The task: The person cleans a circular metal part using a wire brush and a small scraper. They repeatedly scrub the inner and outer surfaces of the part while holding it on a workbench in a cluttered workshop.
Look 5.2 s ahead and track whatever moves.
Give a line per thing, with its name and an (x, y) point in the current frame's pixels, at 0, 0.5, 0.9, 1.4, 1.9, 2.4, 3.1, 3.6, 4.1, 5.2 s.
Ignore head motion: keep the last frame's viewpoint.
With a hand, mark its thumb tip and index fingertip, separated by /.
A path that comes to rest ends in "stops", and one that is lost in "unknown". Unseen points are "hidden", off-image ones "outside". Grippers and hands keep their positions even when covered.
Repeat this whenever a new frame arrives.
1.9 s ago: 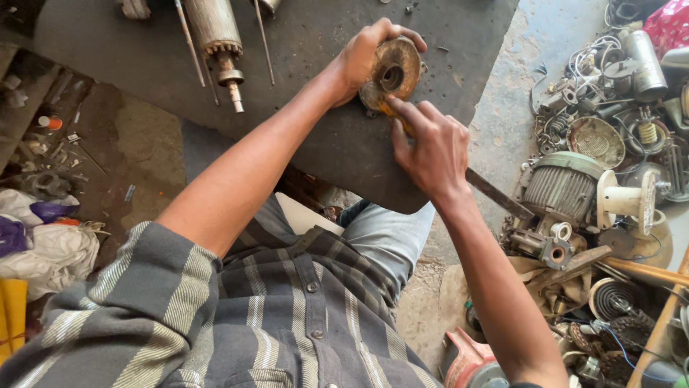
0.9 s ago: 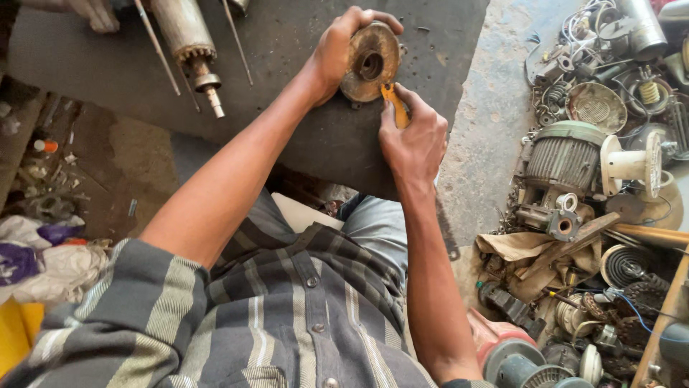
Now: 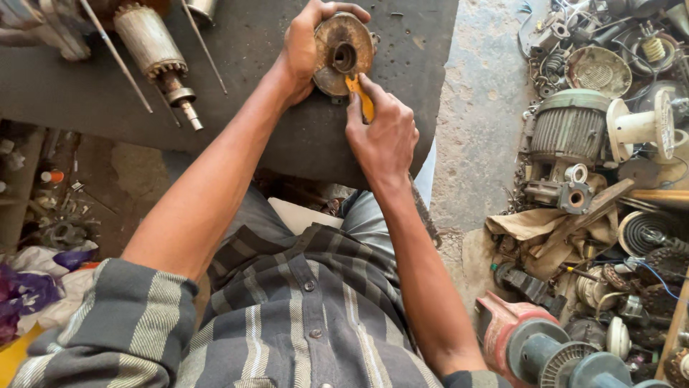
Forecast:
round rusty metal disc with center hole: (343, 55) (341, 56) (342, 54) (344, 57) (343, 57) (343, 56) (342, 58) (347, 60) (357, 65) (344, 63)
left hand: (327, 4)/(363, 18) (320, 9)/(354, 15) (326, 7)/(359, 16) (327, 9)/(362, 18) (325, 6)/(363, 15) (324, 6)/(362, 16) (324, 9)/(361, 16) (325, 9)/(364, 18) (341, 16)/(372, 26) (319, 23)/(345, 26)
right hand: (355, 92)/(365, 73) (351, 93)/(363, 74) (351, 104)/(359, 79) (353, 101)/(360, 79) (353, 101)/(361, 78) (355, 100)/(362, 78) (360, 104)/(354, 83) (368, 101)/(366, 92) (365, 107)/(371, 88) (358, 106)/(363, 87)

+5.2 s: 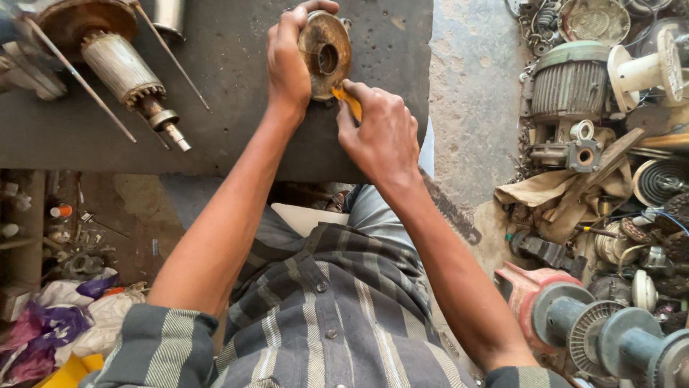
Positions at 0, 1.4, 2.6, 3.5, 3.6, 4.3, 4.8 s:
round rusty metal disc with center hole: (326, 56) (322, 56) (307, 114) stops
long scraper blade with yellow grip: (353, 106) (360, 90) (331, 116) (338, 115) (335, 111) (341, 127) (339, 124)
left hand: (293, 19)/(321, 17) (285, 10)/(326, 9) (337, 144)/(283, 68) (327, 142)/(293, 70) stops
right hand: (347, 99)/(349, 79) (353, 95)/(351, 71) (338, 130)/(330, 107) (330, 130)/(323, 108) (330, 131)/(322, 107) (338, 137)/(326, 104) (335, 140)/(325, 109)

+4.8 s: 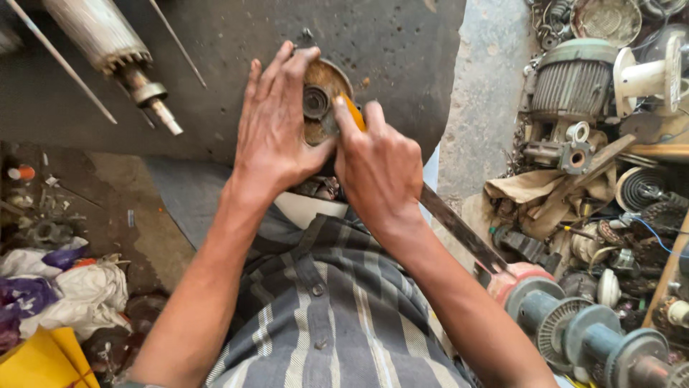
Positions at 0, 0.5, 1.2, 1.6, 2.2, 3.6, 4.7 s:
long scraper blade with yellow grip: (354, 114) (353, 87) (345, 88) (337, 80) (339, 95) (352, 93) (355, 94)
left hand: (334, 134)/(310, 51) (334, 125)/(308, 45) (341, 113)/(300, 43) (346, 114)/(296, 49) (342, 114)/(294, 44) (353, 122)/(294, 47) (342, 129)/(298, 44)
right hand: (348, 132)/(340, 96) (347, 114)/(340, 85) (344, 101)/(348, 74) (343, 94)/(341, 72) (345, 108)/(347, 81) (364, 128)/(357, 76) (352, 118)/(347, 74)

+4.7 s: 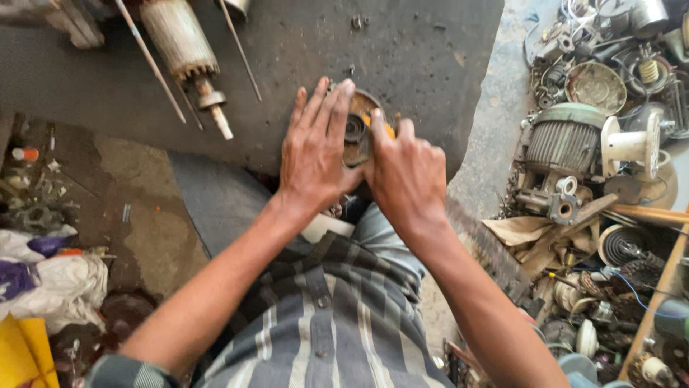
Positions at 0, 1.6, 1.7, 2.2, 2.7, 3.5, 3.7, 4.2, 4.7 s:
round rusty metal disc with center hole: (354, 128) hidden (415, 80) (428, 84) (429, 85) (441, 82) (437, 80) (434, 86) (430, 88)
long scraper blade with yellow grip: (385, 129) (420, 110) (419, 122) (418, 121) (406, 117) (426, 110) (428, 112) (416, 123) (420, 125)
right hand: (380, 149)/(381, 112) (428, 129)/(427, 96) (418, 127)/(423, 97) (421, 126)/(419, 102) (427, 128)/(423, 114) (429, 130)/(427, 104) (428, 128)/(426, 102) (423, 136)/(420, 101) (425, 140)/(428, 95)

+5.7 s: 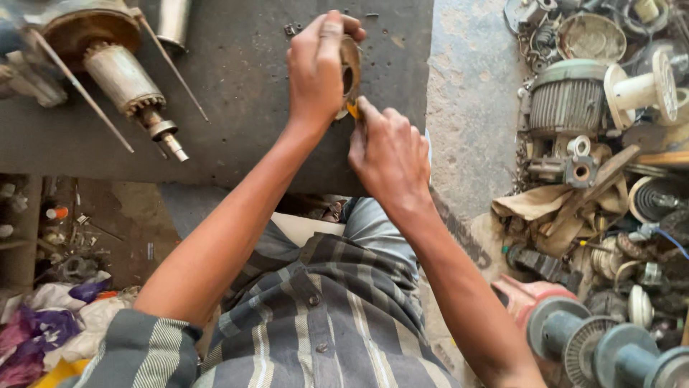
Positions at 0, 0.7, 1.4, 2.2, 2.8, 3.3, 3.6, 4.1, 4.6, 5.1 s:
round rusty metal disc with center hole: (348, 75) (339, 83) (340, 80) (339, 78) (345, 80) (352, 89) (354, 90) (345, 89) (354, 91) (422, 64)
long scraper blade with yellow grip: (354, 112) (358, 111) (358, 124) (362, 128) (349, 124) (343, 125) (358, 132) (343, 125) (383, 139) (488, 190)
left hand: (330, 18)/(353, 31) (308, 25)/(338, 39) (313, 25)/(341, 36) (311, 22)/(340, 33) (343, 23)/(366, 43) (351, 46)/(374, 59) (349, 44)/(375, 59) (329, 39)/(363, 52) (363, 73)/(377, 68) (462, 121)/(476, 100)
right hand: (360, 126)/(362, 96) (357, 125)/(362, 99) (357, 127)/(358, 100) (356, 123)/(361, 98) (356, 133)/(356, 102) (351, 136)/(350, 115) (351, 130)/(351, 109) (347, 139)/(347, 114) (376, 140)/(377, 114) (483, 186)/(497, 164)

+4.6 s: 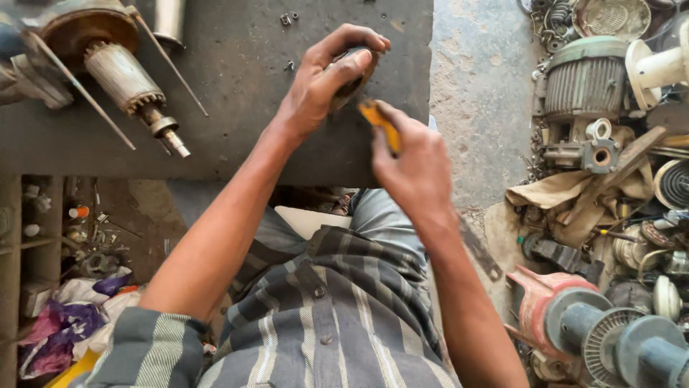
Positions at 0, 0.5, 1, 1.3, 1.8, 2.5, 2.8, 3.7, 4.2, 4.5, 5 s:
round rusty metal disc with center hole: (353, 79) (425, 48) (382, 10) (326, 84) (320, 81) (345, 75) (333, 77) (327, 83) (320, 88) (318, 94) (312, 87)
long scraper blade with yellow grip: (385, 127) (497, 176) (494, 184) (389, 155) (337, 114) (336, 118) (337, 114) (358, 113) (357, 119) (348, 126) (329, 122)
left hand: (361, 59)/(376, 54) (469, 105)/(483, 83) outside (334, 35)/(350, 50) (317, 29)/(341, 47) (347, 35)/(353, 55) (331, 24)/(347, 44) (319, 38)/(339, 49) (309, 50)/(337, 57) (299, 52)/(336, 57) (283, 36)/(325, 48)
right hand: (378, 129)/(379, 101) (492, 173)/(507, 149) (483, 184)/(507, 154) (385, 159)/(388, 121) (347, 127)/(337, 109) (355, 126)/(334, 109) (347, 122)/(339, 107) (336, 113)/(338, 102) (332, 121)/(334, 111) (327, 128)/(326, 118) (331, 119)/(334, 116)

